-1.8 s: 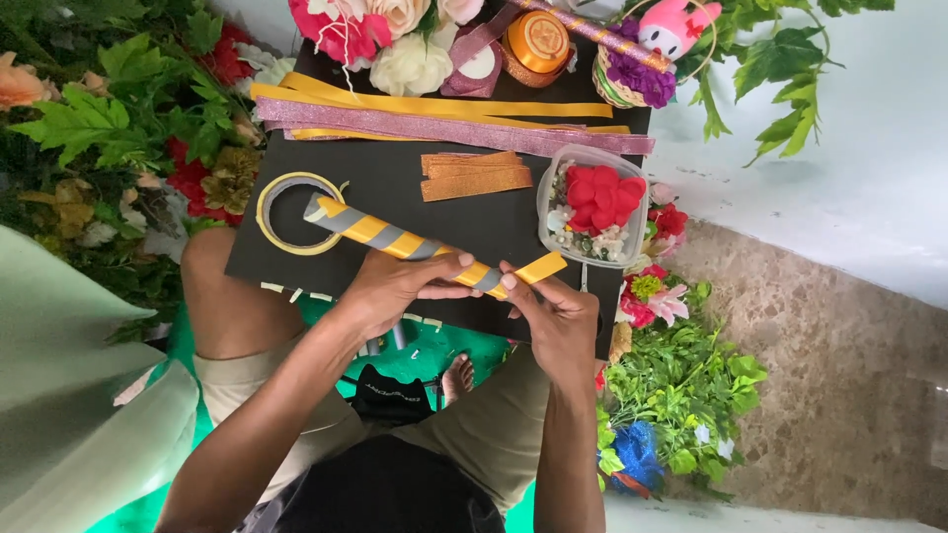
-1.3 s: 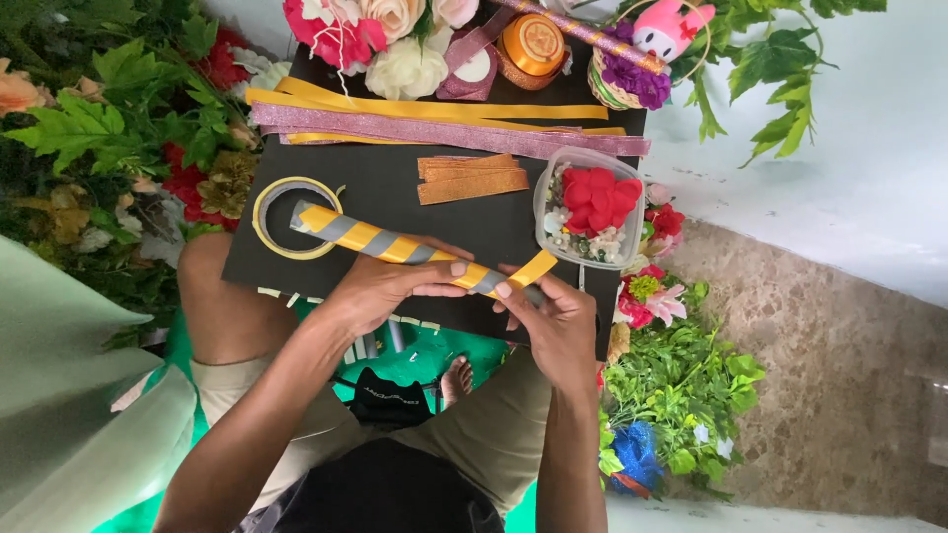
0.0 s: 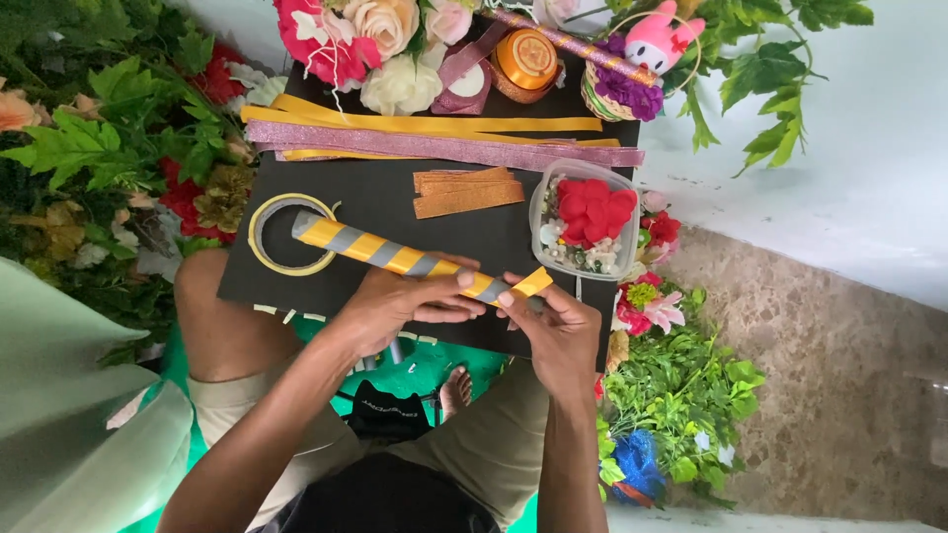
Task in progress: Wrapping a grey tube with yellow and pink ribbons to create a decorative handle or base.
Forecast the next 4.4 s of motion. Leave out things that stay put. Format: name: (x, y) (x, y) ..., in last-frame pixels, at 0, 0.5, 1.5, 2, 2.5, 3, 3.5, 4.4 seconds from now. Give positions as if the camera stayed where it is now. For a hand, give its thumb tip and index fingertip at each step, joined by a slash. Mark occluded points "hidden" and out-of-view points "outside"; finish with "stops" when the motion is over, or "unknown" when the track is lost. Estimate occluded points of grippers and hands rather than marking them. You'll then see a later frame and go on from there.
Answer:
grey tube: (410, 262) (402, 262) (398, 264) (394, 271) (382, 280) (367, 352) (331, 449) (333, 407)
yellow satin ribbon: (415, 264) (405, 262) (402, 266) (398, 272) (388, 282) (367, 352) (383, 437) (353, 387)
left hand: (476, 288)/(478, 275) (477, 289)/(475, 275) (475, 297)/(476, 273) (470, 315)/(478, 287) (459, 333)/(471, 299) (465, 442)/(458, 397) (412, 445)/(389, 460) (374, 379)/(382, 384)
right hand: (504, 302)/(509, 274) (504, 303)/(507, 279) (507, 299)/(508, 277) (509, 306)/(504, 287) (498, 319)/(488, 313) (469, 380)/(469, 361) (406, 438)/(406, 417) (433, 342)/(430, 347)

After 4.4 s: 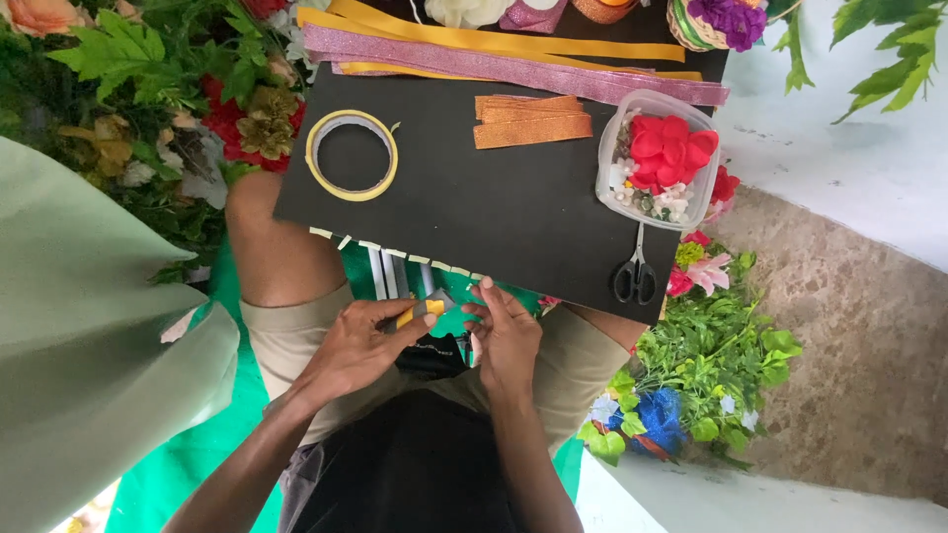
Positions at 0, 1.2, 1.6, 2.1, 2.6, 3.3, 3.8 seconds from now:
grey tube: (388, 335) (402, 303) (406, 304) (406, 302) (411, 300) (415, 292) (417, 289)
yellow satin ribbon: (407, 317) (402, 303) (406, 304) (406, 302) (411, 300) (415, 292) (417, 289)
small piece of tape: (478, 277) (533, 267) (533, 266) (533, 268) (538, 269) stops
left hand: (430, 311)/(435, 317) (508, 294)/(501, 292) (509, 289)/(501, 283) (517, 296)/(505, 296) (521, 292)/(494, 308) (525, 294)/(514, 262) (521, 290)/(510, 259)
right hand: (484, 281)/(478, 286) (526, 281)/(530, 279) (525, 284)/(531, 278) (526, 288)/(530, 279) (534, 287)/(539, 278) (543, 273)/(538, 259) (546, 252)/(531, 251)

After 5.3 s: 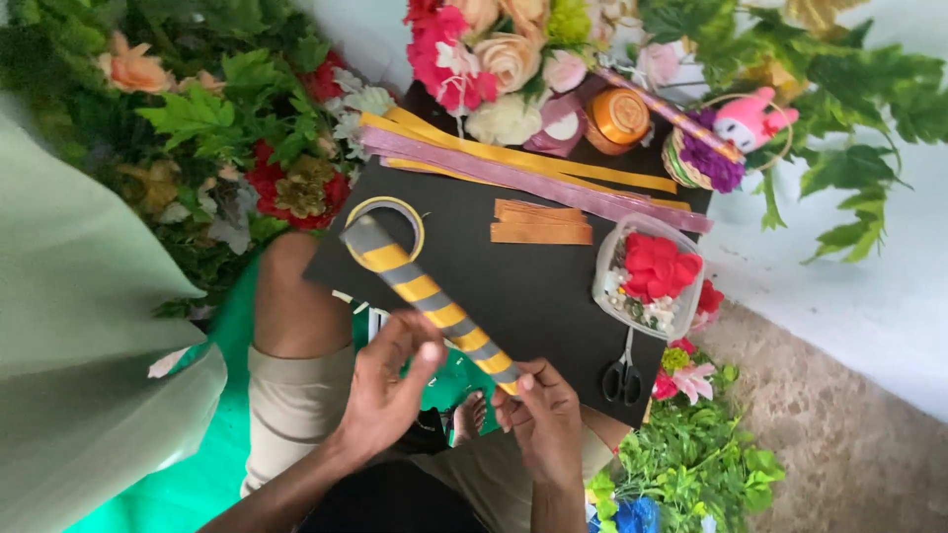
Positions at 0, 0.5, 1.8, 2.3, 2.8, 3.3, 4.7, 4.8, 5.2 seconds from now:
grey tube: (436, 306) (288, 337) (314, 358) (351, 363) (459, 365) (495, 391) (496, 372) stops
yellow satin ribbon: (440, 312) (288, 337) (314, 358) (351, 363) (459, 365) (495, 391) (546, 346) stops
pink glitter ribbon: (533, 181) (533, 181) (514, 172) (579, 307) (664, 482) (538, 425) (556, 356) stops
small piece of tape: hidden (318, 454) (297, 465) hidden hidden hidden hidden hidden hidden
left hand: (432, 346)/(436, 345) (260, 280)/(306, 307) (303, 301)/(347, 335) (349, 306)/(390, 331) (469, 306)/(501, 360) (561, 422)/(548, 424) (535, 345)/(539, 380) (538, 345)/(540, 379) (539, 337)/(540, 369)
right hand: (523, 377)/(513, 375) (424, 351)/(418, 337) (383, 126)/(388, 136) unknown

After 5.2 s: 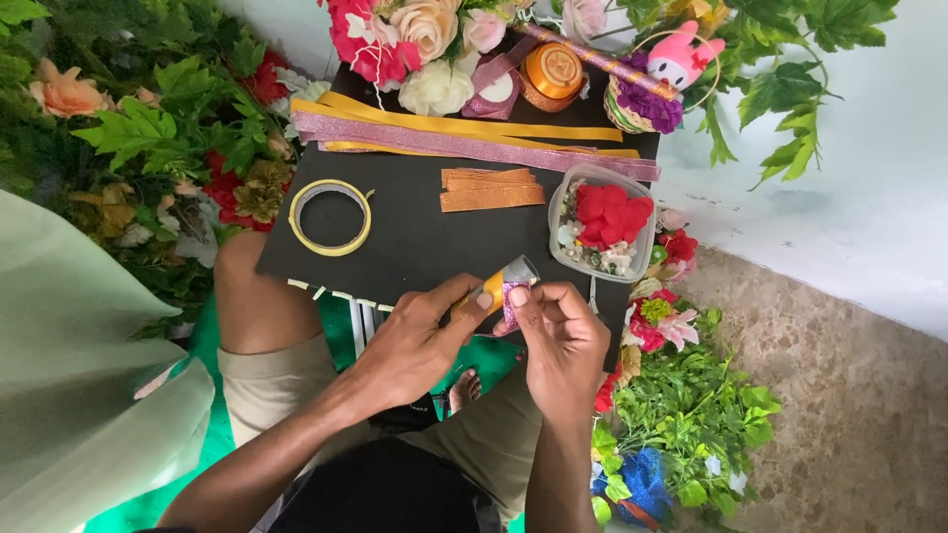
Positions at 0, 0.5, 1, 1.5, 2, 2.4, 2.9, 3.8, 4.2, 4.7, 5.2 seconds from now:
grey tube: (447, 323) (454, 315) (449, 315) (444, 319) (380, 353) (316, 392) (316, 388) (412, 325) (412, 325) (419, 329) (415, 334)
yellow satin ribbon: (490, 290) (462, 309) (455, 311) (450, 315) (398, 344) (319, 391) (333, 376) (446, 311) (450, 309) (453, 314) (415, 334)
pink glitter ribbon: (512, 308) (509, 308) (504, 309) (498, 313) (458, 340) (374, 375) (389, 362) (499, 309) (504, 307) (508, 310) (515, 311)
small piece of tape: (425, 319) (425, 319) (425, 319) (425, 319) (425, 319) (425, 319) (427, 321) (512, 291) stops
left hand: (479, 286)/(489, 319) (506, 297)/(500, 319) (496, 293)/(494, 319) (485, 300)/(484, 325) (440, 335)/(434, 355) (360, 377)/(350, 405) (374, 361)/(365, 393) (491, 298)/(474, 330) (495, 296)/(475, 330) (495, 302)/(481, 334) (496, 308)/(479, 328)
right hand: (514, 294)/(514, 305) (517, 296)/(514, 306) (515, 296)/(512, 306) (509, 298)/(508, 312) (508, 318)/(492, 325) (429, 330)/(429, 330) (430, 322)/(428, 329) (513, 305)/(520, 300) (510, 303)/(520, 297) (514, 308)/(518, 269) (523, 295)/(512, 285)

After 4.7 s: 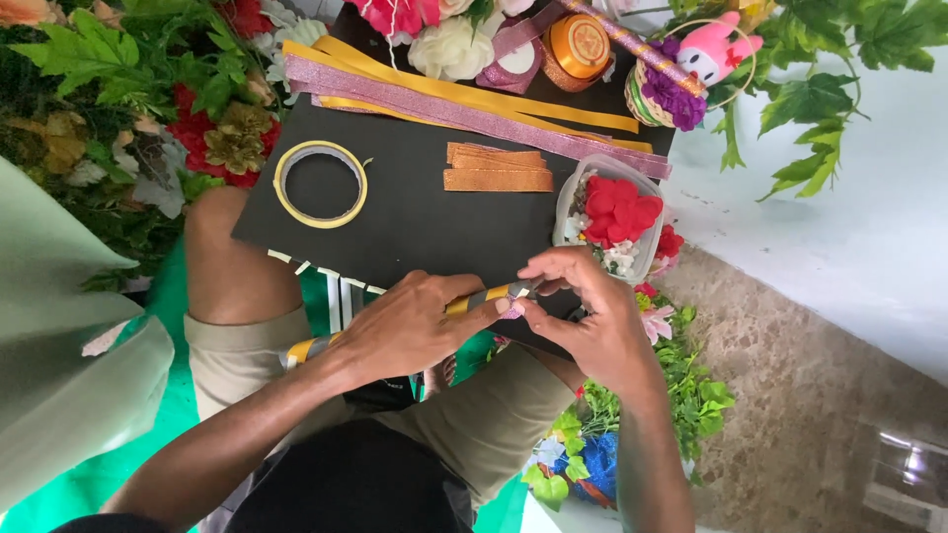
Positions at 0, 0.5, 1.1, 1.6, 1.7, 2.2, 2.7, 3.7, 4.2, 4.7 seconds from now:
grey tube: (415, 321) (408, 324) (440, 318) (472, 315) (481, 324) (505, 304) (483, 301) (477, 301) (474, 285) (472, 288)
yellow satin ribbon: (453, 308) (408, 324) (465, 307) (472, 315) (481, 324) (505, 304) (483, 301) (477, 301) (474, 285) (472, 288)
pink glitter ribbon: (512, 309) (517, 308) (523, 295) (541, 279) (542, 297) (567, 282) (542, 290) (542, 289) (532, 277) (532, 278)
small piece of tape: (523, 292) (515, 290) (530, 281) (555, 239) (556, 242) (592, 220) (561, 222) (554, 216) hidden hidden
left hand: (501, 301)/(479, 330) (500, 305)/(477, 323) (503, 298)/(488, 325) (534, 255)/(524, 301) (539, 254)/(527, 304) (569, 219)/(555, 285) (546, 221)/(526, 287) (536, 206)/(515, 281) (537, 212)/(508, 281) (533, 209)/(504, 281)
right hand: (519, 307)/(528, 266) (527, 292)/(514, 279) (525, 302)/(519, 276) (526, 272)/(533, 267) (533, 271)/(536, 283) (568, 252)/(563, 271) (539, 258)/(536, 276) (535, 246)/(526, 276) (526, 242)/(520, 265) (529, 244)/(525, 266)

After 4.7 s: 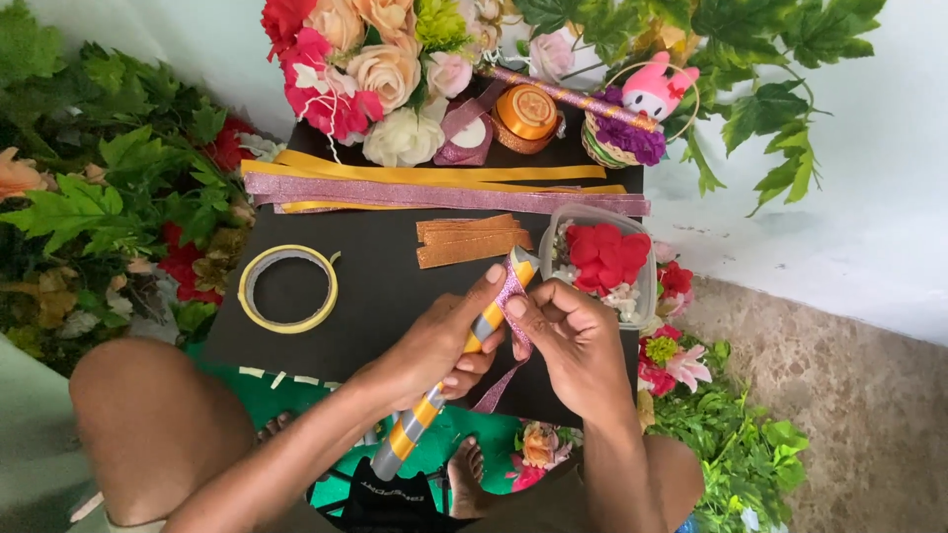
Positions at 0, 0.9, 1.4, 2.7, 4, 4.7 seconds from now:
grey tube: (455, 364) (465, 359) (455, 352) (456, 354) (458, 351) (451, 341)
yellow satin ribbon: (455, 364) (465, 359) (455, 352) (456, 354) (458, 351) (451, 341)

